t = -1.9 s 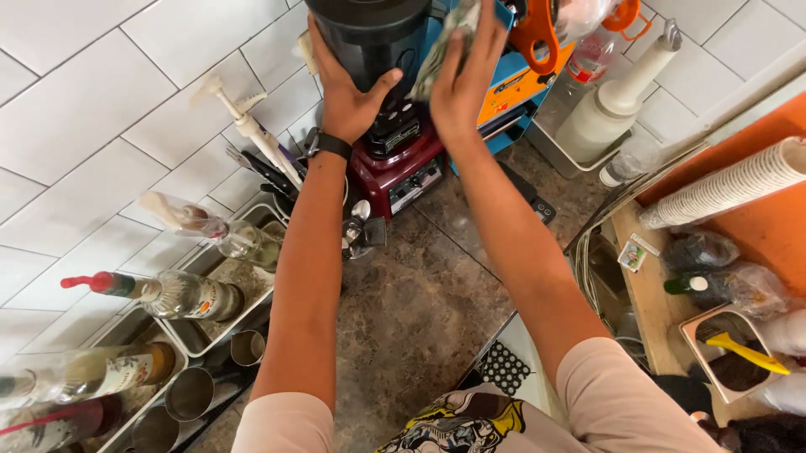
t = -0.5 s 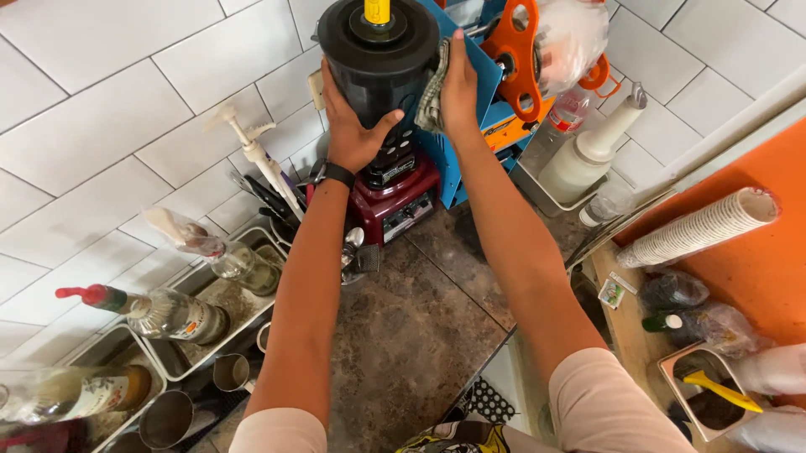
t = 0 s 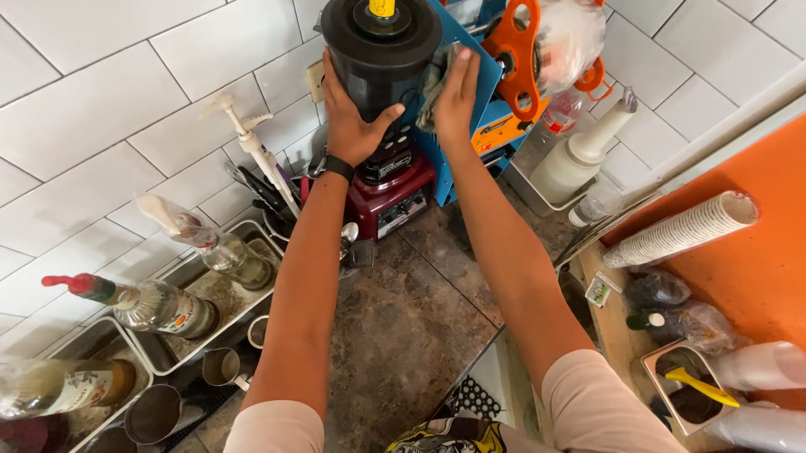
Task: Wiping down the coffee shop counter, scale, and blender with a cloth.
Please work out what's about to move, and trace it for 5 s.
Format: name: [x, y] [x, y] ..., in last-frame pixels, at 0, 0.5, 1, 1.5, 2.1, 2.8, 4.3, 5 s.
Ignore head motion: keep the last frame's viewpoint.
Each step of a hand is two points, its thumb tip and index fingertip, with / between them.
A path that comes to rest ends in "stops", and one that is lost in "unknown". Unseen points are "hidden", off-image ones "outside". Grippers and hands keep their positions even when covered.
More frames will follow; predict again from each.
checkered cleaning cloth: [435, 91] [437, 90] [439, 84] [425, 107] [427, 86] [423, 102] [428, 219] [397, 185]
left hand: [404, 105]/[328, 54] [402, 106]/[326, 56] [400, 106]/[323, 56] [399, 104]/[322, 57] [398, 103]/[322, 59] [398, 101]/[324, 57] [395, 108]/[340, 71] [393, 107]/[330, 70]
right hand: [463, 61]/[447, 51] [479, 62]/[446, 49] [480, 47]/[450, 45] [459, 89]/[441, 86] [441, 54]/[448, 34] [445, 100]/[456, 79] [438, 208]/[433, 204] [403, 212]/[387, 176]

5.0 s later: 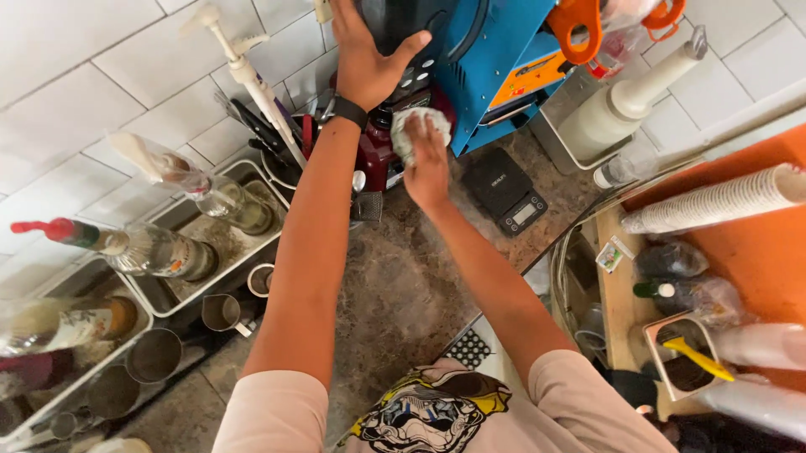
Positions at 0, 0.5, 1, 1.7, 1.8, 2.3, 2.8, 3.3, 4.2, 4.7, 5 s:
checkered cleaning cloth: [418, 131] [419, 127] [391, 144] [424, 201] [435, 214] [422, 263] [423, 274] [425, 267] [441, 289] [455, 294] [405, 327]
left hand: [427, 35]/outside [418, 29]/[405, 15] [418, 32]/[396, 13] [403, 57]/[315, 17] [414, 121]/[318, 82] [359, 343]/[336, 320] [355, 347]/[329, 321] [299, 392]/[263, 378] [293, 400]/[260, 387] [298, 394]/[267, 378] [296, 395]/[266, 380]
right hand: [422, 163]/[409, 120] [416, 155]/[401, 120] [401, 169]/[375, 138] [436, 213]/[425, 185] [445, 232]/[439, 204] [406, 278]/[416, 249] [409, 290]/[418, 255] [407, 282]/[416, 250] [434, 308]/[431, 280] [451, 313]/[445, 285] [401, 352]/[389, 320]

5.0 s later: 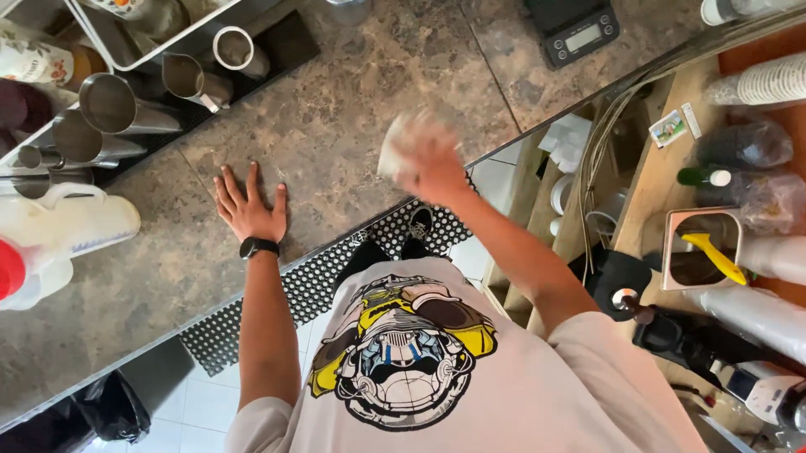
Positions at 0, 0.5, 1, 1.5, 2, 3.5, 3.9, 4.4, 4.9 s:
checkered cleaning cloth: [408, 145] [516, 133] [513, 139] [428, 157] [302, 206] [347, 130] [345, 139] [305, 168] [345, 107]
left hand: [283, 187]/[253, 164] [287, 184]/[255, 163] [294, 177]/[262, 153] [289, 183]/[256, 159] [288, 214]/[268, 191] [345, 155]/[348, 135] [365, 171]/[353, 132] [327, 186]/[297, 149] [376, 130]/[365, 89]
right hand: [398, 170]/[392, 134] [503, 140]/[535, 133] [498, 144]/[505, 136] [407, 183]/[439, 146] [316, 197]/[321, 164] [386, 166]/[415, 139] [389, 162]/[414, 136] stops

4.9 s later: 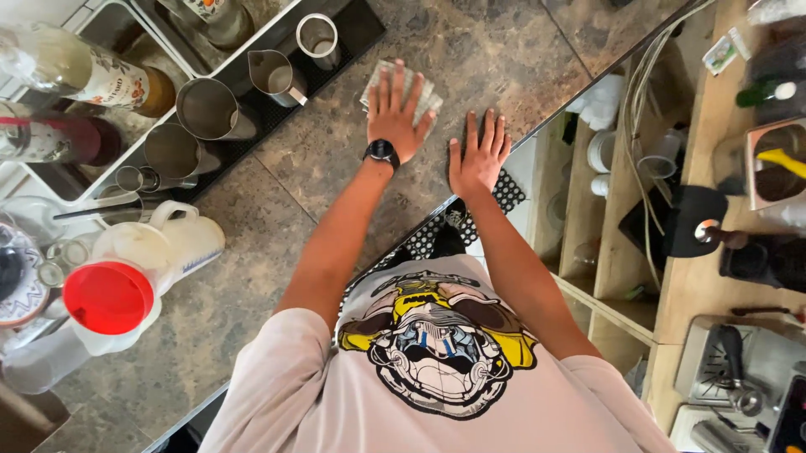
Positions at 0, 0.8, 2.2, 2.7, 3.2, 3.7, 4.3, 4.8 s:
checkered cleaning cloth: [401, 94] [382, 113] [313, 205] [397, 168] [345, 176] [372, 124] [426, 124] [347, 217]
left hand: [431, 111]/[419, 74] [415, 129]/[403, 95] [345, 195]/[320, 180] [334, 227]/[306, 217] [273, 277]/[239, 264] stops
right hand: [453, 139]/[473, 112] [449, 135]/[464, 105] [444, 128]/[463, 102] [393, 193]/[378, 172] [338, 197]/[329, 171] [354, 146]/[366, 113] [411, 143]/[421, 113] [353, 241]/[331, 217]

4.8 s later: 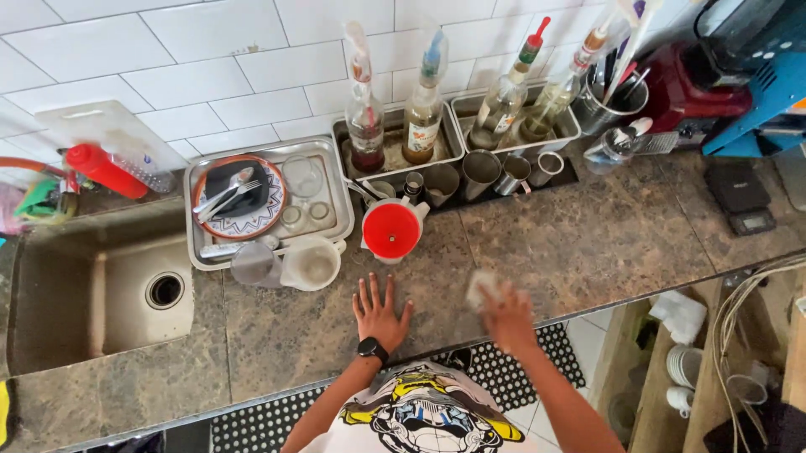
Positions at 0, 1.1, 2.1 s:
checkered cleaning cloth: [486, 291] [454, 303] [518, 263]
right hand: [478, 312]/[475, 284] [447, 325]/[440, 301] [497, 274]/[514, 252]

